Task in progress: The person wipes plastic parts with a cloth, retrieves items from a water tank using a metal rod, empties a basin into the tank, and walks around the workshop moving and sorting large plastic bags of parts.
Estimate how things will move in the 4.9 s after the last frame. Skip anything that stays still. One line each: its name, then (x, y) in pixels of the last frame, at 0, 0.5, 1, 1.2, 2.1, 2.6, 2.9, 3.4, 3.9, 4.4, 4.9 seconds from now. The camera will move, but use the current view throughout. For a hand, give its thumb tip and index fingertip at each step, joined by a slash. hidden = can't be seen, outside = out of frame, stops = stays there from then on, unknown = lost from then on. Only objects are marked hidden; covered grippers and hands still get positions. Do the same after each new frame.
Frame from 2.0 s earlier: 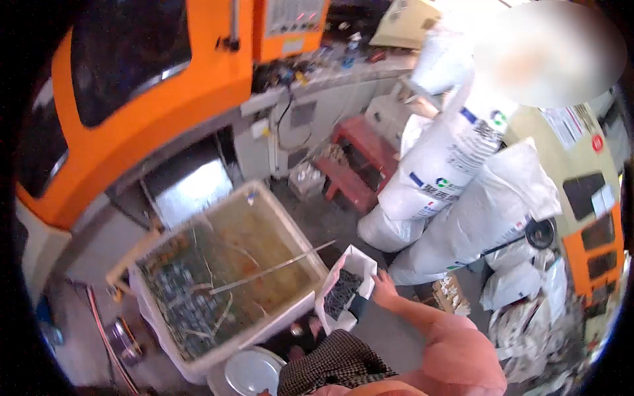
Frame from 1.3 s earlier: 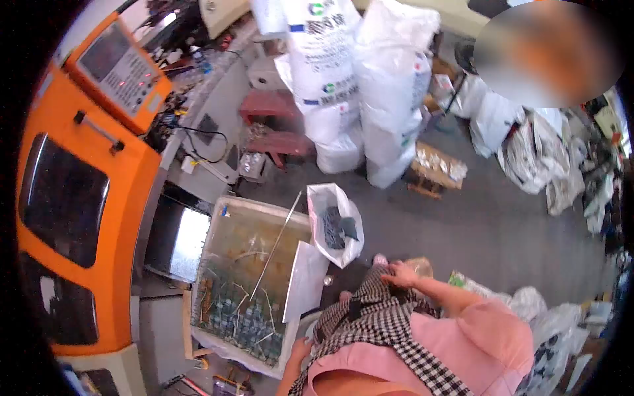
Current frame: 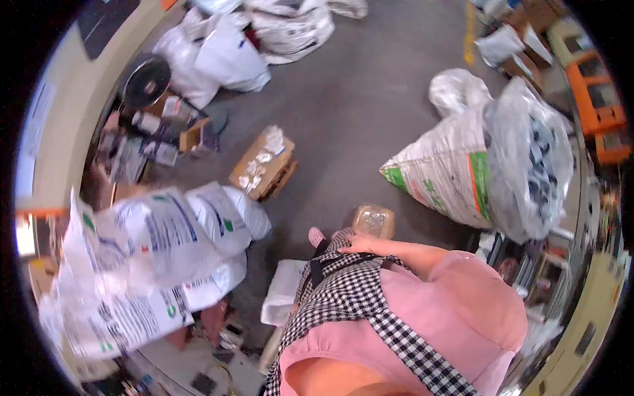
large plastic-lined sack full of gray fittings: (485, 163) (485, 163) (485, 163) (485, 163) (521, 160) (527, 163) (530, 164) (518, 161) (508, 172) stops
left hand: (301, 290)/(299, 293) (293, 201)/(286, 205) (327, 148)/(316, 151) (366, 119)/(355, 119) (539, 97)/(537, 80) (570, 85)/(566, 82) (564, 69)/(562, 67) (560, 106)/(564, 100) (528, 93)/(534, 83) (369, 77)/(364, 77) (368, 56)/(364, 56)
right hand: (339, 251)/(345, 237) (361, 223)/(374, 228) (405, 171)/(412, 173) (457, 181)/(464, 187) (556, 179)/(566, 186) (574, 239)/(573, 242) (580, 243)/(582, 243) (570, 222)/(578, 231) (526, 253)/(523, 259) (429, 202)/(429, 203) (447, 120)/(448, 125)

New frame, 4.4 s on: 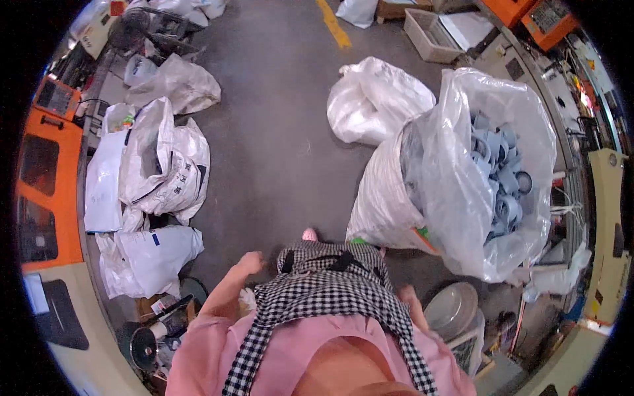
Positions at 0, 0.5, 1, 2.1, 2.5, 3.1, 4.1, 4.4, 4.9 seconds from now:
empty white sack with clear liner: (376, 101) (376, 101) (376, 101) (378, 100) (353, 70) (247, 156) (221, 150) (216, 161) (216, 161)
left hand: (267, 266)/(263, 261) (247, 241)/(244, 238) (243, 171)/(238, 171) (343, 100)/(336, 100) (304, 80)/(301, 85) (224, 206)/(229, 210) (226, 104)/(228, 108) (192, 98)/(193, 100) (193, 76)/(198, 77)
right hand: (397, 292)/(399, 290) (367, 220)/(371, 217) (359, 122)/(366, 124) (407, 100)/(405, 102) (363, 35)/(371, 37) (297, 47)/(295, 43) (269, 31)/(275, 31) (210, 32)/(218, 35) (175, 50)/(184, 53)

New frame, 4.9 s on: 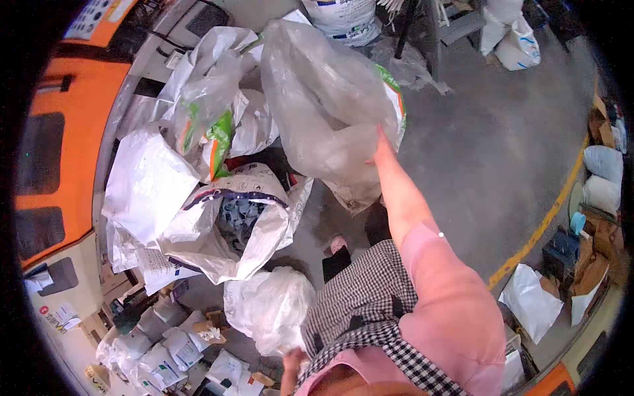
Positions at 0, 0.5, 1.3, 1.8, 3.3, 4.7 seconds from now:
empty lined sack with green-orange trim: (332, 114) (337, 117) (467, 263) (483, 355) (563, 387) (565, 320)
left hand: (298, 348)/(301, 350) (299, 334)/(303, 333) (331, 246)/(328, 250) (431, 306)/(430, 304) (576, 356)/(579, 352) (553, 335)/(554, 332)
right hand: (377, 127)/(381, 144) (393, 147)/(393, 147) (503, 317)/(506, 309) (490, 384)/(491, 381) unknown

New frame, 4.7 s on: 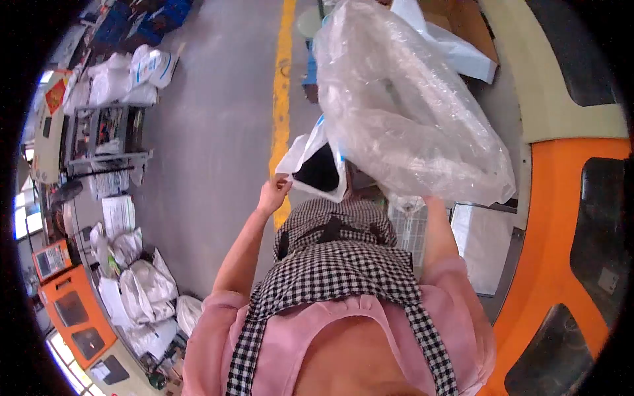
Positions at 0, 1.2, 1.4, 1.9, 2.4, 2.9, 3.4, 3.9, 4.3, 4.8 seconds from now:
empty lined sack with green-orange trim: (406, 109) (313, 249) stops
small white bag of black material: (315, 166) (328, 159) (328, 157) (342, 114) stops
left hand: (287, 184)/(285, 179) (263, 301)/(264, 300) (258, 303)/(259, 302) (264, 296)/(267, 296) (221, 261)/(223, 260) (245, 307)/(249, 309) (159, 309)/(162, 307) (157, 301)/(160, 300) (148, 301)/(150, 299) (144, 302)/(148, 301)
right hand: (449, 179)/(435, 175) (345, 204)/(351, 188) (334, 203)/(337, 191) (332, 201)/(340, 184) (305, 193)/(310, 187) (174, 171)/(177, 169) (160, 233)/(159, 228) (132, 262)/(133, 257) (129, 271)/(131, 266) (132, 271)/(136, 270)

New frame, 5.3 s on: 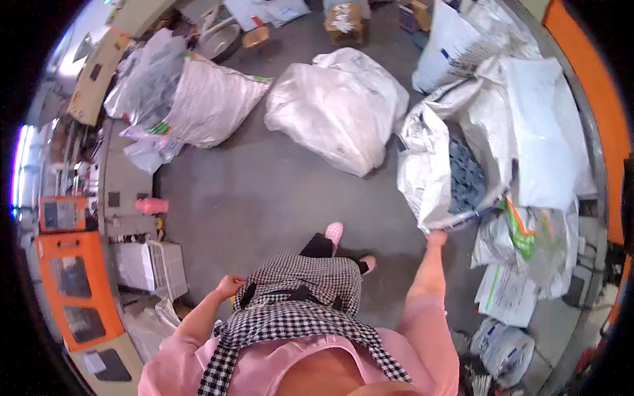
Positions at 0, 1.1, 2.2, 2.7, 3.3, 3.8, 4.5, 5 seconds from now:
empty white sack with clear liner: (337, 109) (337, 109) (337, 109) (335, 108) (287, 101) (200, 153) (159, 212) (188, 134)
navy-trimmed woven sack partly filled with gray parts: (454, 163) (452, 154) (454, 107) (383, 85) (383, 85) (383, 85) (383, 85) (452, 113)
left hand: (246, 283)/(244, 282) (329, 180)/(328, 179) (299, 156)/(299, 160) (260, 191)/(260, 193) (258, 128)/(278, 141) (189, 188)/(194, 184) (170, 216)/(173, 220) (236, 120)/(237, 120)
right hand: (431, 229)/(433, 231) (460, 270)/(459, 275) (431, 154)/(442, 145) (343, 137)/(361, 120) (277, 109)/(280, 108) (172, 176)/(171, 176) (256, 133)/(262, 128) (431, 105)/(449, 118)

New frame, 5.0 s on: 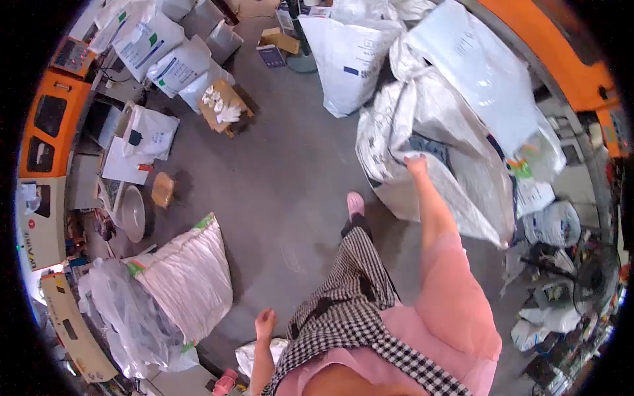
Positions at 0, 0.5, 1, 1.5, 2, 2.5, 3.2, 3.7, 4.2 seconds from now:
navy-trimmed woven sack partly filled with gray parts: (431, 158) (427, 150) (420, 156) (388, 145) (297, 137) (334, 110) stops
flat empty white bag with blue print: (477, 74) (477, 74) (477, 74) (477, 74) (477, 74) (480, 78) (514, 50) outside outside
left hand: (273, 312)/(271, 307) (274, 207)/(269, 207) (371, 153)/(355, 139) (257, 123)/(257, 127) (203, 137)/(201, 143) (431, 109)/(432, 96) (553, 72)/(555, 42) outside unknown
right hand: (403, 158)/(422, 155) (389, 140)/(400, 132) (346, 179)/(348, 177) (304, 145)/(302, 130) (454, 144)/(461, 143) (503, 140)/(497, 140) (521, 63)/(524, 55) (492, 53)/(496, 42) (508, 94)/(518, 106)

